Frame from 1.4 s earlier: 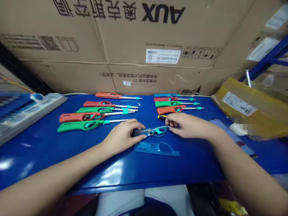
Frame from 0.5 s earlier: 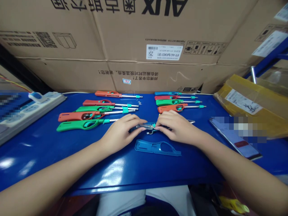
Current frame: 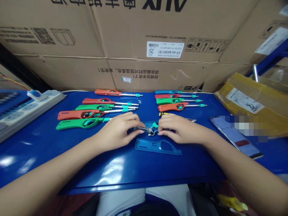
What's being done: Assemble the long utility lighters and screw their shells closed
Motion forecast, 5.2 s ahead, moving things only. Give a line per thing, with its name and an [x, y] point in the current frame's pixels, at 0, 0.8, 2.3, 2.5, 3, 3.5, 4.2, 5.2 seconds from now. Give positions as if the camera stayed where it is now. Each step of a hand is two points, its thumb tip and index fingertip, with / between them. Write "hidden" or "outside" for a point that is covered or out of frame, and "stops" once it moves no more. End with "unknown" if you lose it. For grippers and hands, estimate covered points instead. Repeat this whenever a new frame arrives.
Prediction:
blue lighter shell half: [158, 146] [158, 146] [151, 141] [151, 141] [151, 143] [151, 143] [151, 143] [150, 139]
clear lighter fuel tank: [143, 128] [142, 130] [143, 129] [143, 129] [141, 129] [138, 131] [139, 131] [140, 127]
teal lighter trigger: [155, 125] [153, 126] [155, 129] [155, 129] [157, 131] [158, 129] [156, 131] [157, 127]
metal lighter nozzle with wired igniter: [188, 121] [188, 124] [177, 129] [177, 128] [173, 130] [173, 130] [175, 131] [174, 128]
left hand: [143, 130]/[146, 129] [142, 133]/[145, 130] [142, 148]/[142, 139] [139, 137]/[141, 134] [139, 131]/[143, 129] [138, 138]/[138, 133] [134, 128]/[140, 126] [140, 145]/[143, 137]
right hand: [160, 133]/[162, 136] [156, 131]/[158, 128] [177, 132]/[174, 130] [169, 127]/[167, 127] [165, 125]/[165, 127] [163, 130]/[164, 132] [166, 132]/[164, 131] [173, 130]/[174, 129]

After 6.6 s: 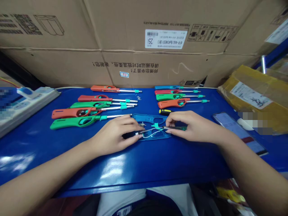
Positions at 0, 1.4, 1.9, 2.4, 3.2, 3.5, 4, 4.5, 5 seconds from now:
blue lighter shell half: [149, 136] [147, 141] [149, 149] [144, 139] [143, 137] [143, 135] [142, 137] [144, 134] [145, 133]
metal lighter nozzle with wired igniter: [175, 128] [173, 134] [175, 130] [175, 128] [173, 129] [172, 129] [172, 128] [166, 131] [166, 131]
left hand: [141, 136]/[145, 132] [141, 137]/[146, 134] [146, 151]/[151, 142] [140, 145]/[145, 134] [139, 144]/[147, 134] [138, 141]/[146, 131] [139, 143]/[146, 134] [141, 138]/[140, 135] [141, 136]/[142, 136]
right hand: [168, 132]/[169, 130] [170, 138]/[169, 136] [172, 134]/[171, 136] [171, 131]/[168, 133] [168, 130]/[168, 133] [168, 131]/[167, 133] [166, 131]/[170, 134] [159, 134]/[157, 134] [160, 134]/[160, 133]

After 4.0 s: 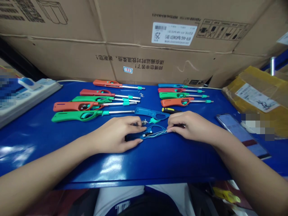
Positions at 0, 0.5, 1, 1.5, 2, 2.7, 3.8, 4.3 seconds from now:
teal lighter trigger: [153, 121] [153, 121] [153, 121] [153, 121] [153, 121] [153, 120] [154, 125] [153, 129]
metal lighter nozzle with wired igniter: [175, 127] [169, 129] [168, 130] [170, 126] [168, 127] [168, 128] [172, 130] [169, 133]
left hand: [141, 140]/[149, 131] [143, 135]/[142, 132] [144, 133]/[144, 133] [144, 128]/[145, 127] [145, 126]/[149, 124] stops
right hand: [168, 129]/[173, 133] [162, 132]/[159, 132] [163, 132]/[163, 131] [163, 127]/[163, 128] [162, 131]/[161, 133] [161, 118]/[160, 118] [162, 127]/[165, 130] [162, 132]/[164, 135]

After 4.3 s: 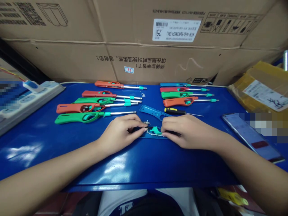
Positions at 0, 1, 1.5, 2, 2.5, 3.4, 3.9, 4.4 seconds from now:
metal lighter nozzle with wired igniter: [172, 134] [170, 139] [166, 137] [163, 134] [163, 133] [163, 131] stops
right hand: [165, 134]/[167, 137] [170, 139]/[171, 143] [166, 137]/[168, 141] [163, 133]/[167, 137] [164, 131]/[166, 135] [164, 130]/[168, 134] [166, 129]/[169, 133] [165, 128]/[169, 132]

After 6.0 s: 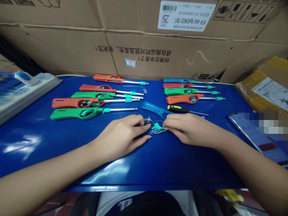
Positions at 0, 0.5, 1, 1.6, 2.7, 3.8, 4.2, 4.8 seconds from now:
blue lighter shell half: [149, 131] [151, 131] [150, 132] [150, 132] [151, 133] [152, 135] stops
teal lighter trigger: [158, 127] [157, 127] [156, 129] [156, 129] [157, 130] [158, 133] stops
metal lighter nozzle with wired igniter: [166, 130] [165, 131] [164, 132] [165, 133] [173, 129] [178, 132] [180, 130] [181, 141]
left hand: [149, 136]/[151, 128] [148, 137]/[151, 130] [148, 138]/[153, 129] [148, 138]/[154, 127] [145, 138]/[155, 129] [147, 139]/[157, 131] stops
right hand: [168, 127]/[168, 133] [168, 129]/[166, 133] [168, 130]/[167, 134] [167, 130]/[163, 134] [171, 133]/[170, 132] [175, 134]/[176, 134] [177, 132]/[177, 133] [173, 143]/[173, 144]

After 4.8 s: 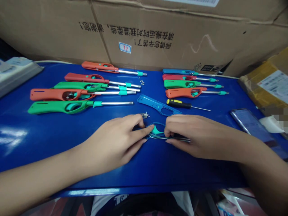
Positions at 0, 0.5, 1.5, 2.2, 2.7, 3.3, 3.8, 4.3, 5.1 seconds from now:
blue lighter shell half: [149, 134] [149, 134] [149, 135] [149, 134] [149, 134] [149, 132] [149, 131] [150, 130] [151, 128]
metal lighter nozzle with wired igniter: [181, 139] [179, 137] [188, 133] [178, 130] [176, 131] [184, 131] [179, 129] stops
left hand: [143, 138]/[155, 129] [143, 138]/[155, 129] [144, 139]/[155, 129] [143, 139]/[155, 130] [143, 139]/[156, 130] [146, 137]/[153, 128] [146, 137]/[152, 130] [145, 144]/[157, 137] [146, 140]/[156, 133]
right hand: [171, 142]/[172, 143] [170, 137]/[174, 140] [183, 137]/[177, 132] [184, 128]/[178, 134] [180, 132]/[179, 136] [170, 135]/[170, 129] [166, 133]/[168, 134] [168, 131]/[167, 134] [171, 130]/[167, 133]

